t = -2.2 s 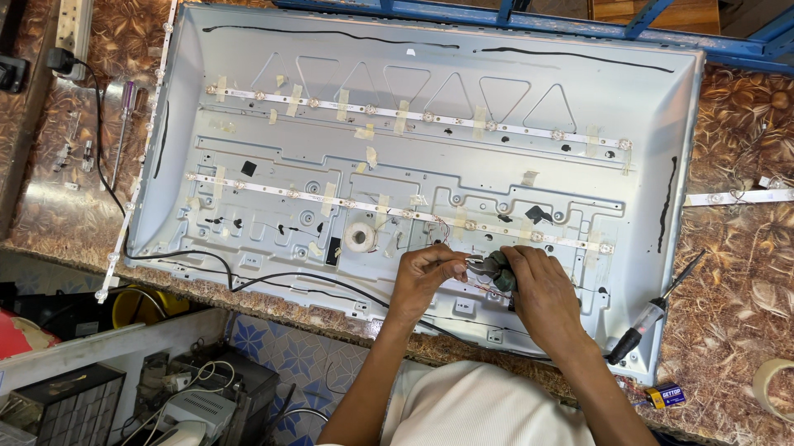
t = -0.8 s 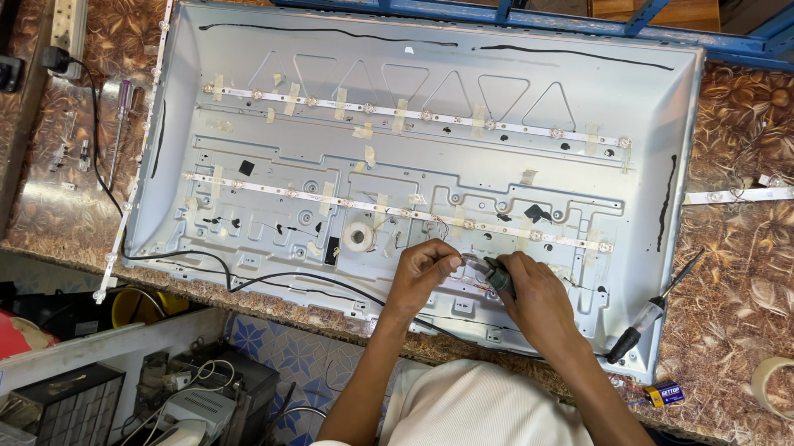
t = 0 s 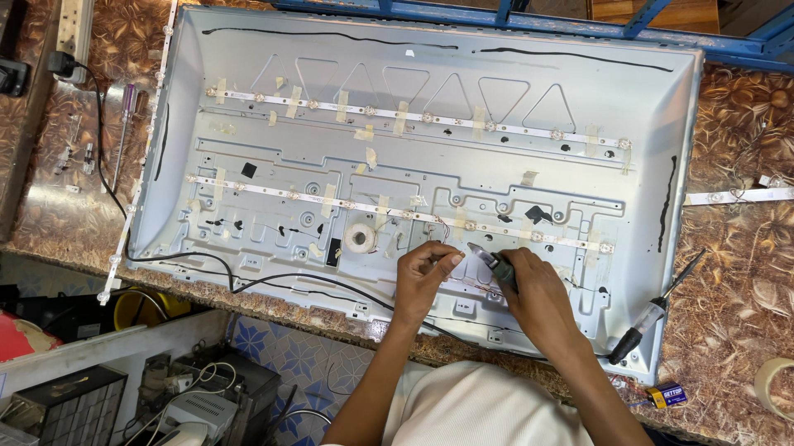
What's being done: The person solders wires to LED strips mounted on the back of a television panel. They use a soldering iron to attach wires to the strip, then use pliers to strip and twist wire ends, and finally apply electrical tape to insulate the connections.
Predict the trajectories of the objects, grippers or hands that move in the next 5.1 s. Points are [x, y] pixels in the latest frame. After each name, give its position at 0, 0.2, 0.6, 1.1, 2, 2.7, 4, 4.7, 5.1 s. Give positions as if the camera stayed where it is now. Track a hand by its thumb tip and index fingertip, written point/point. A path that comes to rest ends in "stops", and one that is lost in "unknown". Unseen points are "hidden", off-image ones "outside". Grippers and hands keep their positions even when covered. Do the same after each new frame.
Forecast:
black-handled pliers: [501, 270] [498, 269] [496, 270] [495, 285] [535, 301] stops
corded soldering iron: [648, 317] [648, 317] [648, 317] [648, 317] [653, 320] [660, 351] [588, 298] [624, 296] [621, 275]
white solder spool: [360, 237] [360, 237] [360, 237] [360, 237] [360, 237] [363, 238] [504, 306] [497, 308] [474, 287]
left hand: [459, 257]/[461, 256] [460, 254]/[460, 253] [459, 253]/[459, 252] [452, 256]/[451, 244] [418, 262]/[418, 250] [381, 247]/[360, 225] [536, 310]/[530, 273] [538, 322]/[534, 326] [517, 285]/[507, 292]
right hand: [504, 282]/[499, 256] [510, 284]/[502, 255] [512, 286]/[499, 251] [508, 299]/[499, 261] [657, 372]/[622, 329] [658, 372]/[664, 382] [553, 311]/[560, 299] [580, 307]/[597, 299] [594, 287]/[591, 276]

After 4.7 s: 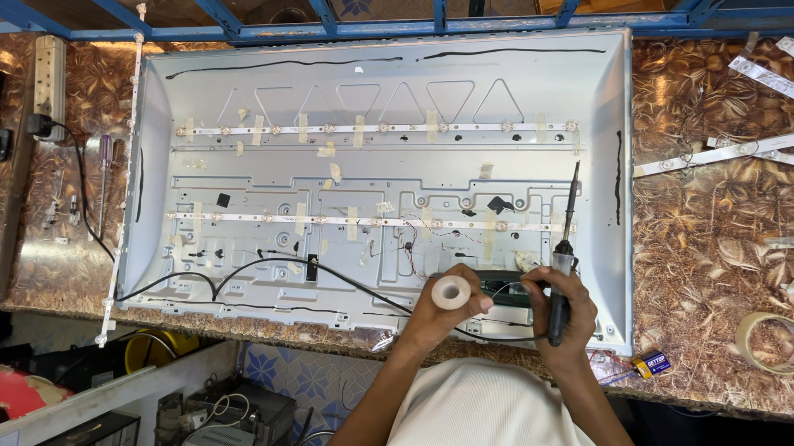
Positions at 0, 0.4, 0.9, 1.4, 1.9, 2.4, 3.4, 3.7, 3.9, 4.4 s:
corded soldering iron: [562, 264] [559, 245] [518, 220] [512, 218] [511, 220] [511, 224] [510, 229] [505, 232] [512, 233] [505, 234]
white solder spool: [450, 292] [424, 275] [436, 257] [446, 257] [433, 256] [427, 255] [423, 256] [425, 256] [417, 251] [423, 255]
thin red and black wire: [412, 237] [412, 237] [414, 226] stops
left hand: [490, 301]/[489, 306] [465, 268]/[458, 276] [469, 245]/[449, 250] [469, 244]/[462, 246] [468, 246]/[457, 243] [465, 248]/[455, 242] [465, 252]/[452, 247] [468, 252]/[455, 246] [463, 250]/[449, 245] [468, 257]/[454, 249]
right hand: [531, 282]/[543, 271] [542, 261]/[536, 250] [492, 244]/[490, 234] [484, 244]/[483, 233] [479, 245]/[481, 229] [477, 252]/[480, 235] [475, 254]/[479, 237] [476, 256]/[474, 241] [481, 258]/[480, 242] [475, 256]/[473, 242]

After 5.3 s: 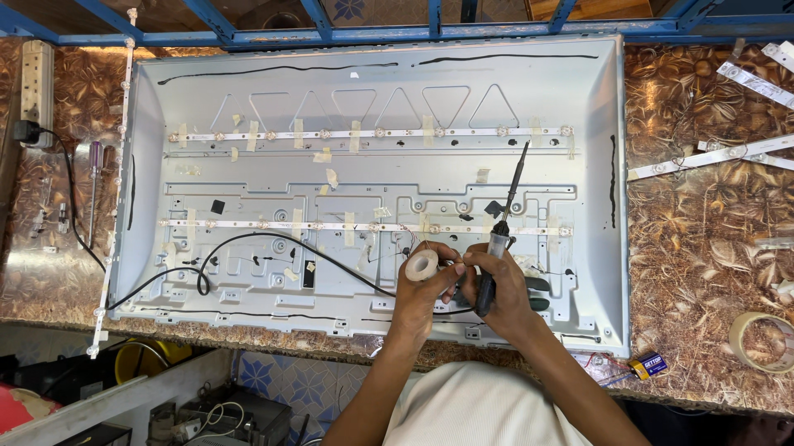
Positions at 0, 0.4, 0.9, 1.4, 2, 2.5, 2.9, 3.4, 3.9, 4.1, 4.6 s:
corded soldering iron: [496, 247] [495, 250] [506, 249] [487, 244] [500, 236] [509, 243] [516, 243] [539, 245] [507, 258] [522, 252] [518, 241]
white solder spool: [422, 265] [413, 263] [427, 271] [441, 279] [420, 268] stops
left hand: [464, 268]/[452, 260] [457, 260]/[443, 253] [464, 266]/[456, 255] [465, 284]/[460, 276] [461, 266]/[456, 261] [464, 267]/[460, 262] [464, 266]/[459, 269] [463, 265]/[460, 271] [454, 256]/[451, 261] [453, 257]/[450, 262] [462, 263]/[459, 266]
right hand: [470, 266]/[466, 254] [472, 277]/[468, 259] [465, 269]/[470, 260] [456, 267]/[448, 250] [477, 259]/[468, 249] [474, 266]/[475, 258] [473, 265]/[481, 257] [486, 255]/[500, 252] [472, 270]/[472, 266] [481, 260]/[482, 260] [479, 261]/[485, 256]

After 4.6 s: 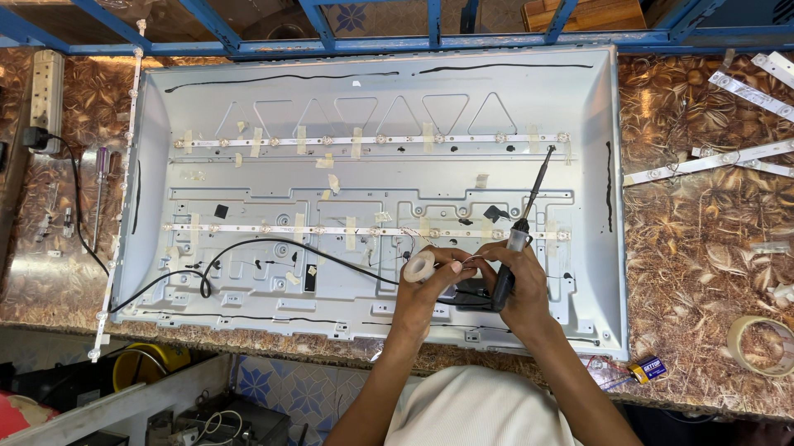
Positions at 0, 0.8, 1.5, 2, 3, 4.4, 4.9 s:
corded soldering iron: [516, 243] [508, 241] [516, 233] [524, 229] [524, 227] [508, 220] [520, 220]
right hand: [478, 263]/[484, 258] [483, 263]/[478, 255] [484, 258]/[486, 250] [494, 248]/[494, 243] [487, 250]/[494, 243] [481, 251]/[480, 240] [485, 247]/[494, 237]

